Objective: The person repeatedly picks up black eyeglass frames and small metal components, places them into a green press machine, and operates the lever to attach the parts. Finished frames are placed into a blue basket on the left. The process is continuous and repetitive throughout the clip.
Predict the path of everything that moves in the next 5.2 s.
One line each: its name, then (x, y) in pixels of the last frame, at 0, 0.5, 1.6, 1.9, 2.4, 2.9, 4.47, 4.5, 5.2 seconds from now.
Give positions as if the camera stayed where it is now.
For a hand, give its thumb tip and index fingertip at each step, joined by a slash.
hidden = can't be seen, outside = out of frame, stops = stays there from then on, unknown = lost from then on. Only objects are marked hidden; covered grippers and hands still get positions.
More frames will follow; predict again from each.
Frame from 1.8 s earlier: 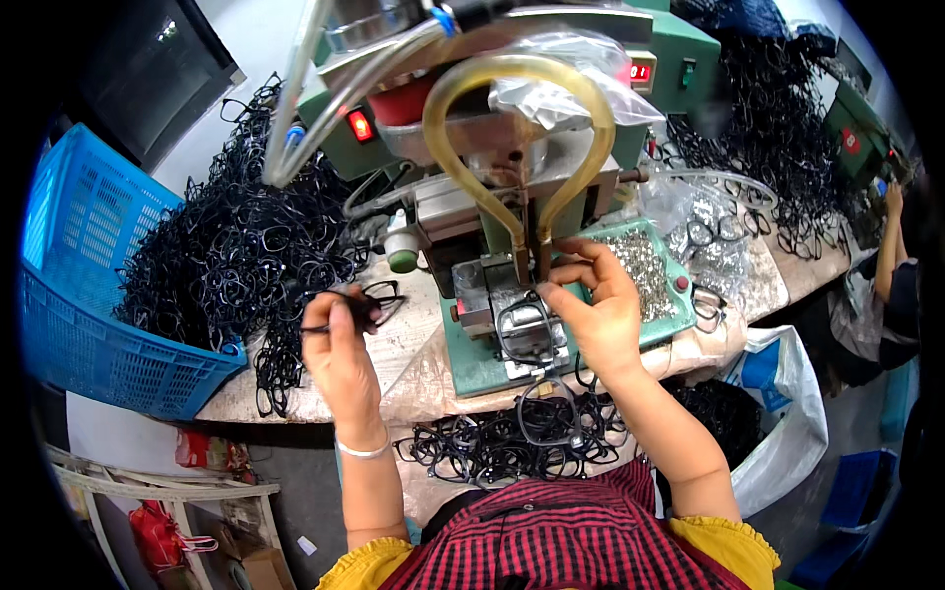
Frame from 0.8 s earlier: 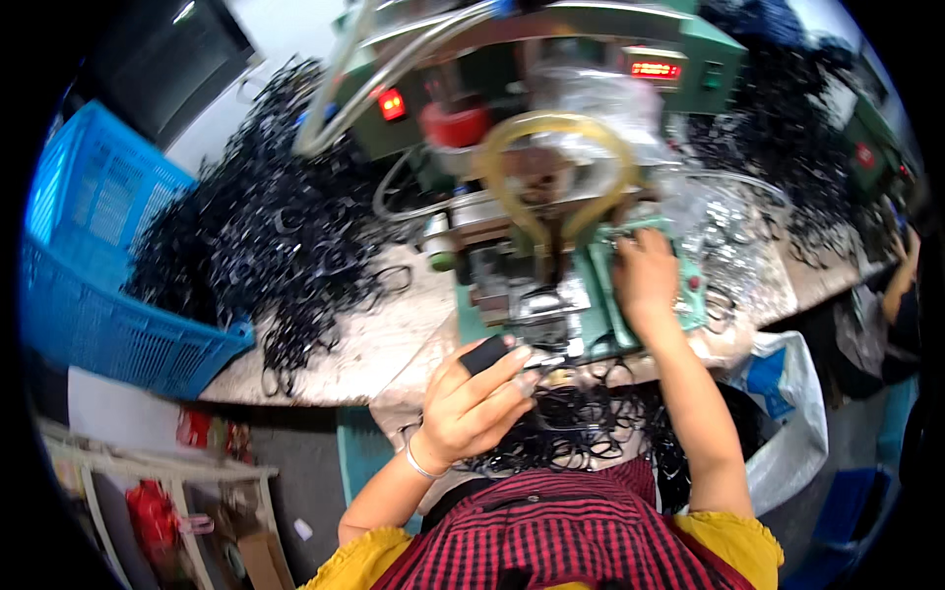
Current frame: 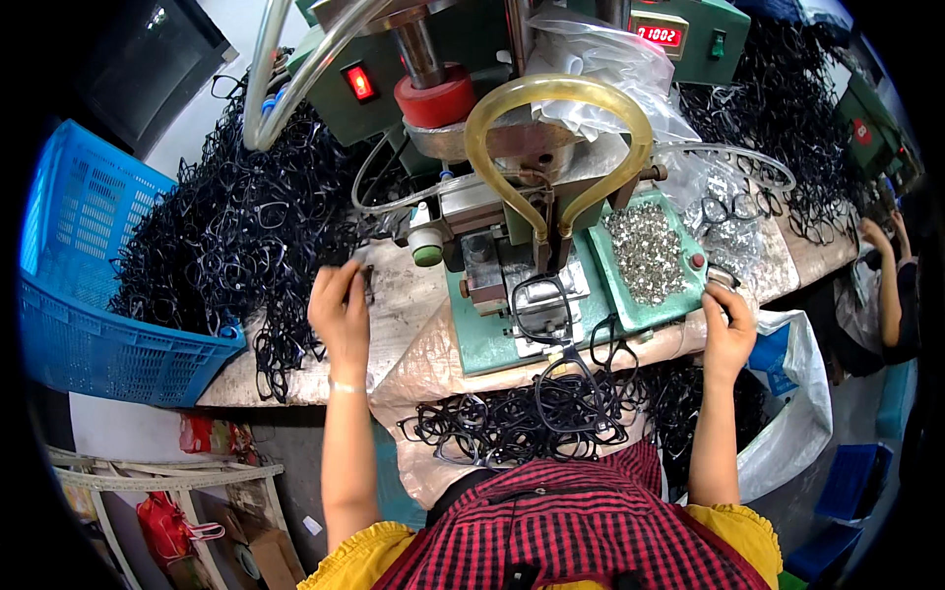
black eyeglass frame: (354, 280) (364, 282) (551, 351) (555, 353) (555, 353) (555, 353) hidden hidden hidden
black eyeglass frame: hidden hidden (393, 296) (393, 296) (400, 272) (394, 311) (558, 351) stops
left hand: (365, 270)/(364, 259) (333, 258)/(352, 246) (550, 326)/(583, 338) (379, 363)/(383, 354) (410, 285)/(404, 279) (394, 297)/(396, 294) (371, 370)/(369, 359) (340, 362)/(337, 351) (350, 260)/(340, 250)
right hand: (702, 298)/(703, 288) (565, 258)/(580, 219) (615, 254)/(610, 238) (680, 254)/(680, 244) (676, 279)/(678, 269) (566, 251)/(577, 217) (660, 260)/(660, 250) (655, 257)/(656, 246) (688, 305)/(689, 295)

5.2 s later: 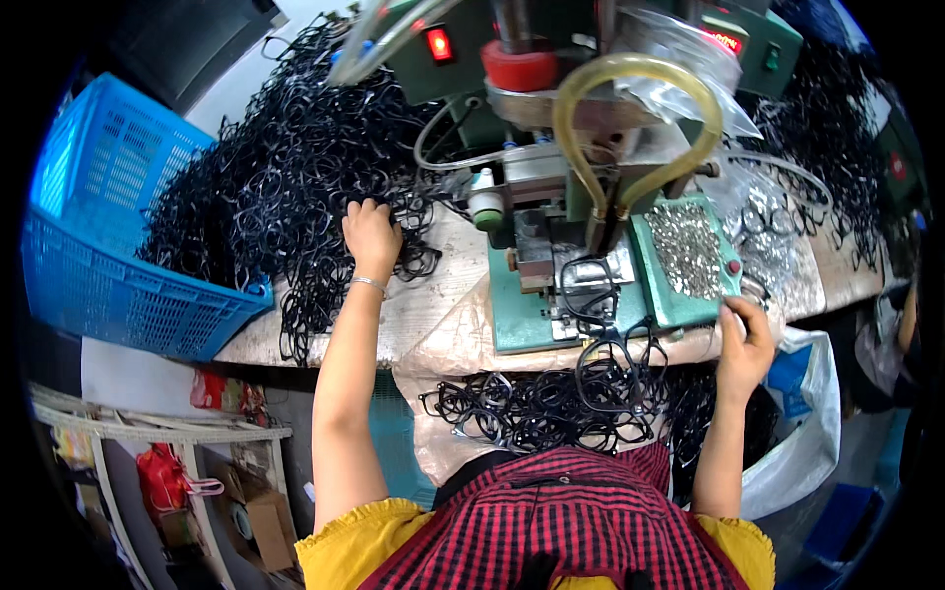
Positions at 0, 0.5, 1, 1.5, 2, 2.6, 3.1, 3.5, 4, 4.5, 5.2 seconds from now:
black eyeglass frame: hidden (410, 211) (598, 330) (604, 330) (598, 333) (598, 333) (598, 333) hidden hidden hidden hidden
black eyeglass frame: hidden hidden hidden hidden hidden (253, 348) (307, 271) (598, 332) (604, 307) (609, 325) (609, 325)
left hand: (395, 224)/(386, 214) (419, 201)/(400, 203) (589, 358)/(607, 349) (579, 355)/(596, 343) (416, 251)/(412, 238) (235, 345)/(245, 330) (306, 252)/(301, 248) (561, 355)/(571, 352) (565, 351)/(577, 332) (404, 245)/(396, 225) (364, 209)/(361, 185)
right hand: (724, 312)/(727, 303) (617, 245)/(637, 204) (662, 253)/(666, 228) (694, 245)/(695, 238) (679, 228)/(681, 221) (717, 306)/(719, 294) (611, 246)/(629, 203) (654, 255)/(657, 227) (680, 253)/(682, 243) (653, 214)/(652, 206) (651, 259)/(654, 237)

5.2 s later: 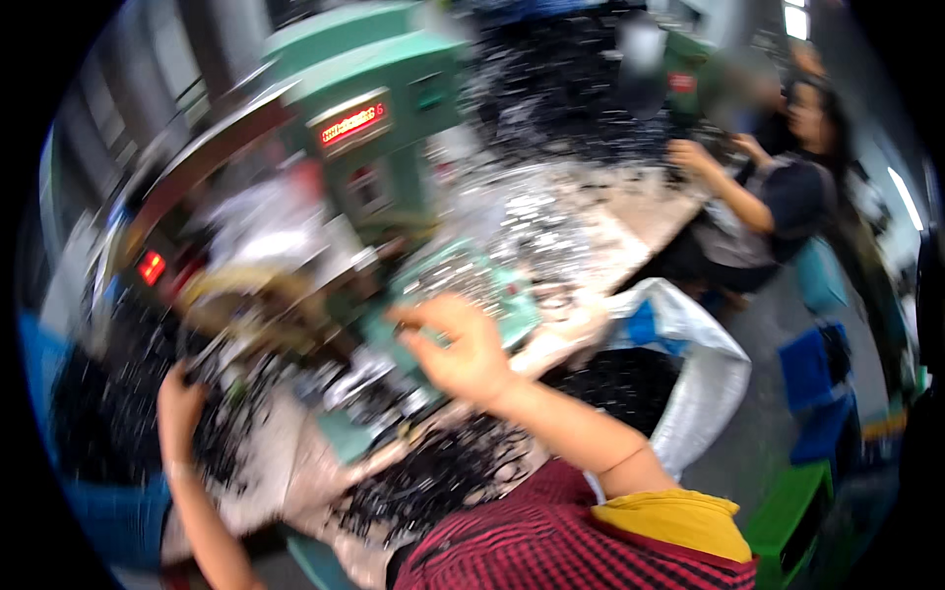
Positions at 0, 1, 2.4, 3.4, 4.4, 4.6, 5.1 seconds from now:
black eyeglass frame: (198, 372) (262, 426) (413, 412) (407, 416) hidden hidden hidden
black eyeglass frame: hidden hidden hidden (272, 387) (201, 389) (278, 450) (378, 425)
left hand: (194, 385)/(184, 363) (199, 464)/(257, 423) (386, 403)/(418, 414) (284, 374)/(258, 370) (217, 397)/(209, 386) (312, 446)/(309, 449) (399, 438)/(392, 430)
right hand: (413, 336)/(407, 315) (359, 354)/(366, 285) (446, 307)/(450, 294) (482, 308)/(479, 297) (359, 353)/(365, 299) (385, 367)/(369, 314) (478, 301)/(481, 293)

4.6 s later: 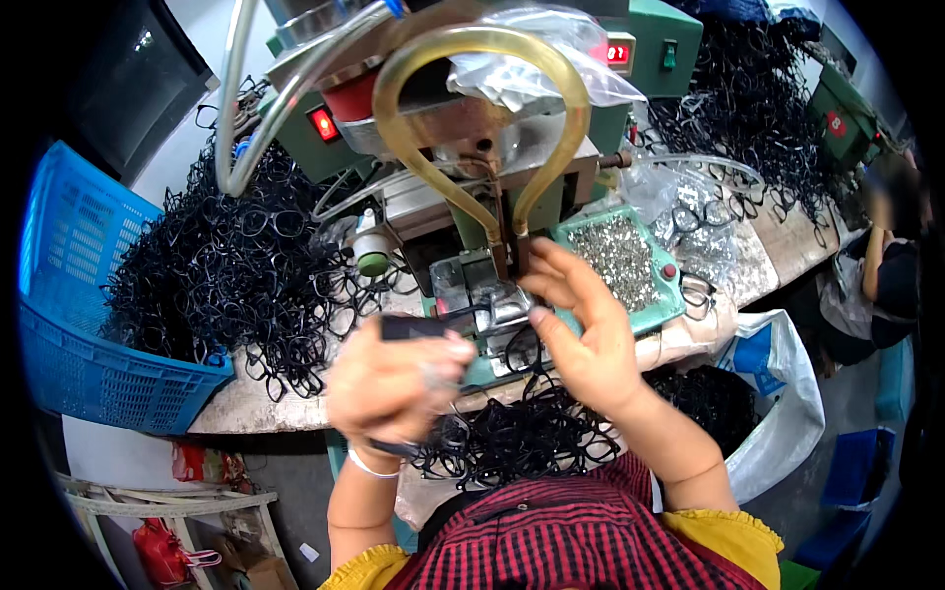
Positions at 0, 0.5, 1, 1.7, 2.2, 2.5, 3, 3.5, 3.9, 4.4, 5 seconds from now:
black eyeglass frame: (421, 369) (522, 366) (525, 374) (525, 374) (525, 374) hidden hidden hidden hidden hidden hidden
black eyeglass frame: hidden hidden hidden (317, 295) (324, 359) (303, 326) (524, 367) (523, 379) stops
black eyeglass frame: hidden hidden hidden hidden hidden hidden hidden hidden (340, 291) (356, 326) (330, 341)
left hand: (450, 372)/(448, 375) (528, 386)/(530, 375) (317, 304)/(309, 284) (327, 279)/(340, 288) (302, 323)/(332, 311) (283, 285)/(322, 276) (536, 339)/(550, 361) (402, 389)/(406, 385) (335, 291)/(336, 278) (340, 314)/(357, 306) (343, 326)/(336, 314)
right hand: (537, 310)/(536, 251) (626, 272)/(630, 264) (618, 255)/(615, 245) (605, 290)/(605, 279) (527, 283)/(547, 235) (531, 302)/(545, 239) (627, 261)/(635, 259) (620, 270)/(625, 264) (596, 253)/(598, 245) (628, 309)/(628, 296) (525, 281)/(541, 231)

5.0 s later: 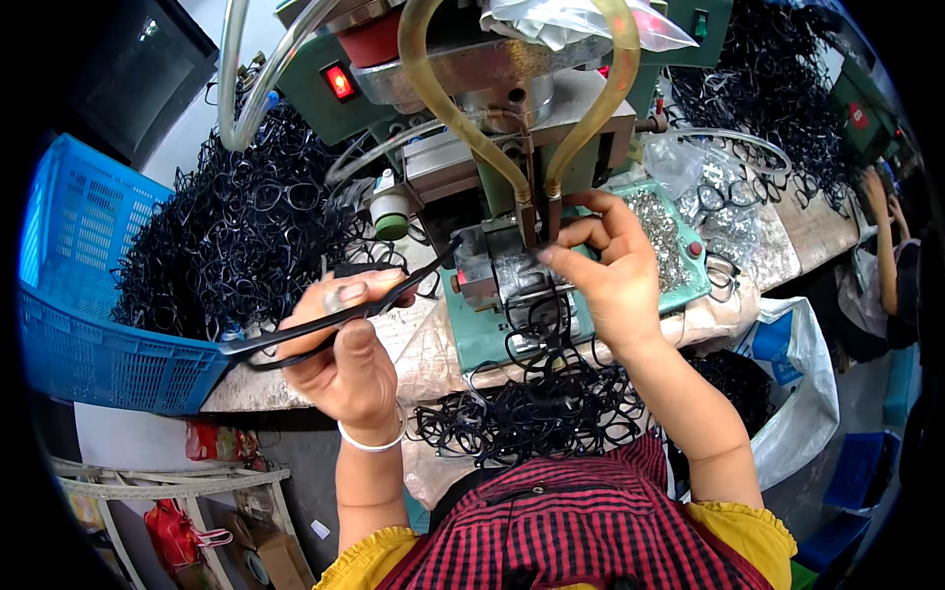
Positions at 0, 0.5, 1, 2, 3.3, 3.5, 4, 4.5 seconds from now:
black eyeglass frame: (343, 313) (543, 329) (550, 345) (550, 345) hidden hidden hidden hidden
black eyeglass frame: hidden hidden hidden (372, 312) (542, 332) (544, 343) stops
left hand: (357, 296)/(349, 284) (546, 363)/(555, 354) (470, 376)/(469, 364) (405, 316)/(378, 311) (606, 390)/(574, 391) (537, 434)/(503, 417) (388, 254)/(373, 253) (357, 264)/(362, 259)
right hand: (547, 251)/(563, 201) (632, 248)/(637, 229) (655, 241)/(657, 236) (662, 273)/(662, 264) (623, 256)/(624, 246) (643, 223)/(645, 212) (627, 221)/(627, 211) (642, 251)/(634, 238)

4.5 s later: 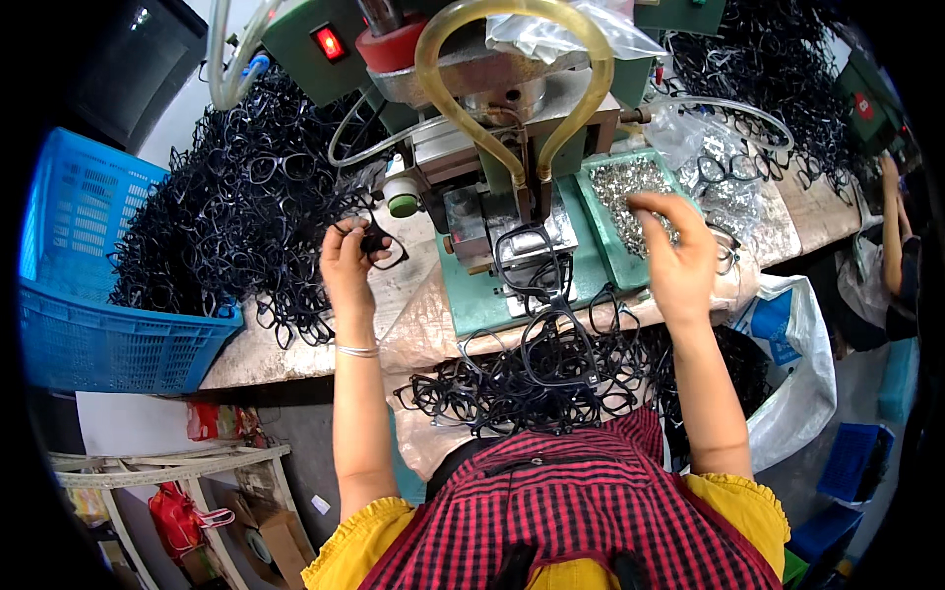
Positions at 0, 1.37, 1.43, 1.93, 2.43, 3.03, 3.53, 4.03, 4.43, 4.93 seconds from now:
black eyeglass frame: (369, 240) (342, 193) (344, 188) (509, 317) (549, 297) (550, 307) (550, 307) (550, 307) (550, 307) hidden
black eyeglass frame: hidden hidden hidden hidden hidden hidden hidden (343, 257) (437, 301) (565, 272)
left hand: (356, 227)/(361, 222) (352, 211)/(347, 193) (350, 211)/(345, 191) (508, 321)/(509, 303) (551, 326)/(558, 307) (267, 313)/(257, 305) (326, 258)/(317, 258) (328, 252)/(343, 243) (483, 290)/(488, 271) (565, 320)/(572, 297)
right hand: (644, 217)/(636, 203) (542, 216)/(562, 165) (539, 216)/(568, 158) (578, 231)/(575, 173) (631, 206)/(630, 195) (595, 192)/(593, 178) (634, 224)/(636, 215) (557, 211)/(573, 168) (574, 231)/(574, 184) (635, 214)/(640, 200)

